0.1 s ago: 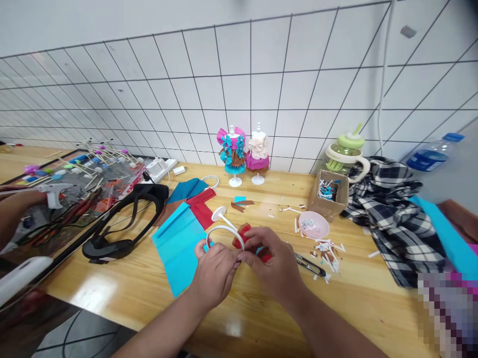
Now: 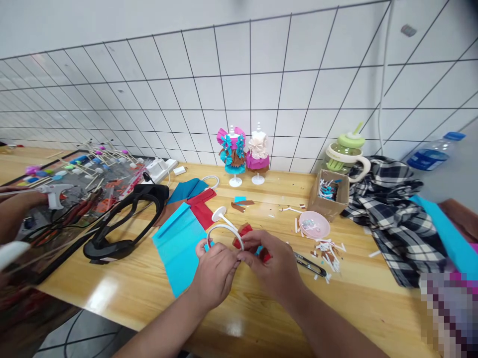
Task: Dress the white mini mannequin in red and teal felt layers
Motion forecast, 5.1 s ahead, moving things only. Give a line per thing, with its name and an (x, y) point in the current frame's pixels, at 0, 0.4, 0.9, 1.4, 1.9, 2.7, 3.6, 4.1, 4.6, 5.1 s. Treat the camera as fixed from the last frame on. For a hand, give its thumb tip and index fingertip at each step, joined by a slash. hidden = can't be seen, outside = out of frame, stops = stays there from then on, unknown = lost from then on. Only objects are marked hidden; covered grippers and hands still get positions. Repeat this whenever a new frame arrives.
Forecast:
thin white tape roll: (225, 244) (226, 242) (225, 238) (229, 239) (224, 239) (190, 235) stops
white tape strip: hidden hidden hidden (239, 247) (227, 253) (234, 269) (244, 257) (288, 224) stops
left hand: (235, 260)/(240, 263) (237, 259)/(241, 264) (231, 258)/(240, 255) (227, 254)/(232, 256) (216, 246)/(219, 259) (199, 235)/(198, 219) (245, 256)/(246, 260) (254, 238)/(266, 238) (253, 258)/(264, 228) (258, 268)/(254, 246)
right hand: (240, 254)/(241, 244) (242, 251)/(244, 249) (244, 248)/(239, 246) (251, 245)/(248, 249) (243, 260)/(239, 267) (247, 276)/(244, 282) (247, 262)/(248, 260) (291, 233)/(298, 217) (270, 262)/(298, 229) (270, 263)/(281, 240)

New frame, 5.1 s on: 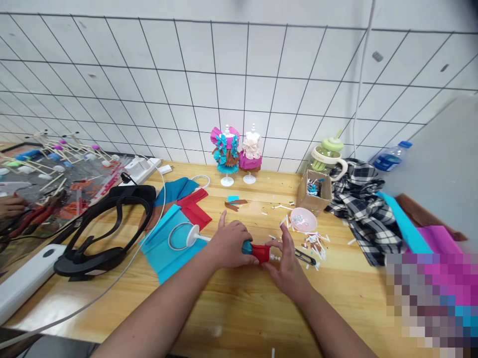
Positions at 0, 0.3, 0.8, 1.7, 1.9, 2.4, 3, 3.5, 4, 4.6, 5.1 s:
white mini mannequin in red and teal dress: (248, 249) (248, 254) (248, 257) (246, 252) (247, 252) (254, 256) (255, 264) stops
white tape strip: (287, 221) (280, 219) (266, 218) (264, 217) (263, 227) (260, 256) (262, 266) (263, 245) (267, 250) (260, 260) (260, 255)
left hand: (258, 265)/(252, 244) (255, 264)/(251, 251) (255, 268)/(258, 242) (254, 257)/(249, 246) (253, 240)/(251, 232) (248, 243)/(251, 243) (260, 271)/(261, 268) (257, 253)/(263, 253) (264, 263)/(270, 258) (257, 259)/(261, 264) (261, 258)/(262, 261)
right hand: (268, 259)/(281, 235) (270, 262)/(286, 230) (268, 250)/(277, 217) (265, 243)/(271, 212) (268, 237)/(274, 215) (268, 254)/(266, 247) (268, 262)/(264, 254) (267, 265)/(262, 261) (269, 261)/(265, 260) (267, 266)/(259, 260) (265, 266)/(260, 258)

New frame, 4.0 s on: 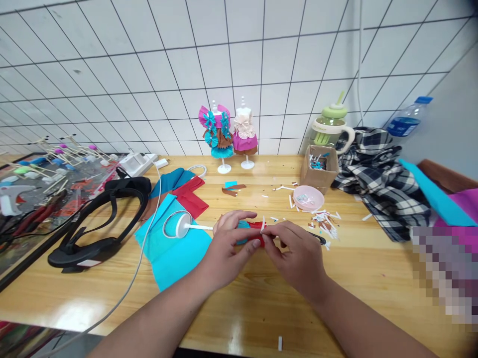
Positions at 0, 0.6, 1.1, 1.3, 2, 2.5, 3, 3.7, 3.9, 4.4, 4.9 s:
white tape strip: (263, 225) (255, 235) (256, 231) (252, 231) (254, 232) (253, 229) (254, 234) (261, 232) (262, 228) (271, 217) (267, 208)
left hand: (260, 240)/(268, 234) (251, 236)/(257, 241) (256, 234)/(258, 238) (253, 234)/(254, 241) (253, 233)/(257, 235) (256, 235)/(257, 238) (253, 237)/(258, 239) (254, 242)/(262, 247) (248, 233)/(251, 238) (239, 225)/(238, 230) (243, 226)/(243, 229)
right hand: (266, 237)/(262, 237) (262, 242)/(253, 236) (262, 243)/(254, 235) (263, 247)/(252, 234) (262, 241)/(253, 228) (262, 243)/(254, 232) (260, 246)/(254, 234) (269, 231)/(269, 236) (273, 225)/(274, 230) (282, 217)/(279, 218) (263, 240)/(258, 223)

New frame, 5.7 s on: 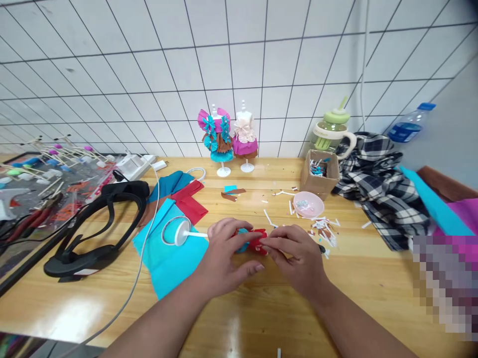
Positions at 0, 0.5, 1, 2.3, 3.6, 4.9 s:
left hand: (262, 265)/(262, 235) (257, 251)/(256, 254) (256, 249)/(254, 252) (256, 244)/(249, 232) (259, 246)/(255, 233) (259, 247)/(256, 237)
right hand: (267, 245)/(261, 243) (269, 245)/(262, 247) (265, 253)/(250, 245) (263, 227)/(256, 218) (264, 232)/(255, 221) (266, 231)/(261, 228)

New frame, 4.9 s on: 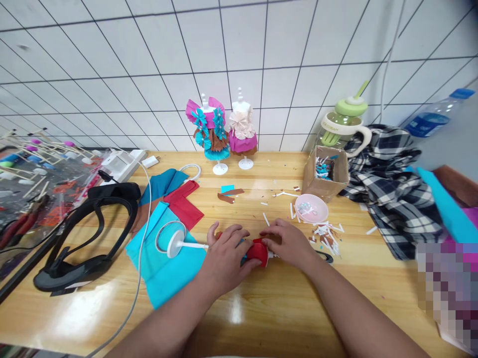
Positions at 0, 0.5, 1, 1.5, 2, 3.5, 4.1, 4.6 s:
white mini mannequin in red and teal dress: (244, 252) (244, 251) (244, 250) (244, 250) (244, 249) (245, 251) (243, 251) (233, 247)
left hand: (258, 260)/(255, 248) (263, 259)/(259, 244) (263, 258)/(259, 250) (263, 257)/(261, 250) (262, 257)/(261, 250) (264, 266)/(265, 245) (262, 263)/(262, 247) (243, 261)/(242, 218)
right hand: (265, 239)/(260, 235) (265, 237)/(261, 232) (270, 248)/(266, 246) (268, 247)/(266, 247) (270, 237)/(264, 229) (268, 248)/(263, 250) (265, 253)/(261, 245) (266, 253)/(258, 253)

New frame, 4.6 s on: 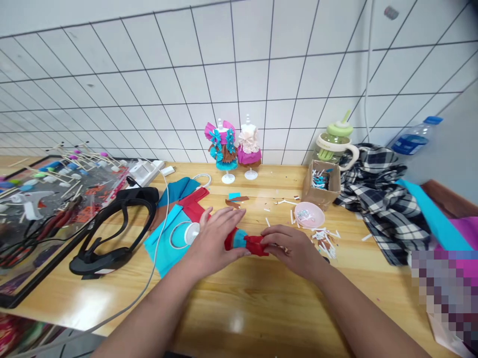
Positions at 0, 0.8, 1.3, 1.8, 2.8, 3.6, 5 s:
white mini mannequin in red and teal dress: (240, 240) (240, 241) (245, 236) (247, 236) (243, 234) (223, 226) (225, 220)
left hand: (247, 253)/(247, 215) (251, 253)/(252, 226) (261, 253)/(266, 242) (262, 254)/(269, 240) (257, 250)/(259, 237) (225, 224)/(211, 207) (200, 198)/(210, 183)
right hand: (268, 247)/(260, 247) (267, 246)/(261, 240) (264, 249)/(265, 231) (274, 250)/(266, 240) (281, 245)/(267, 237) (266, 239)/(279, 206) (248, 253)/(241, 251)

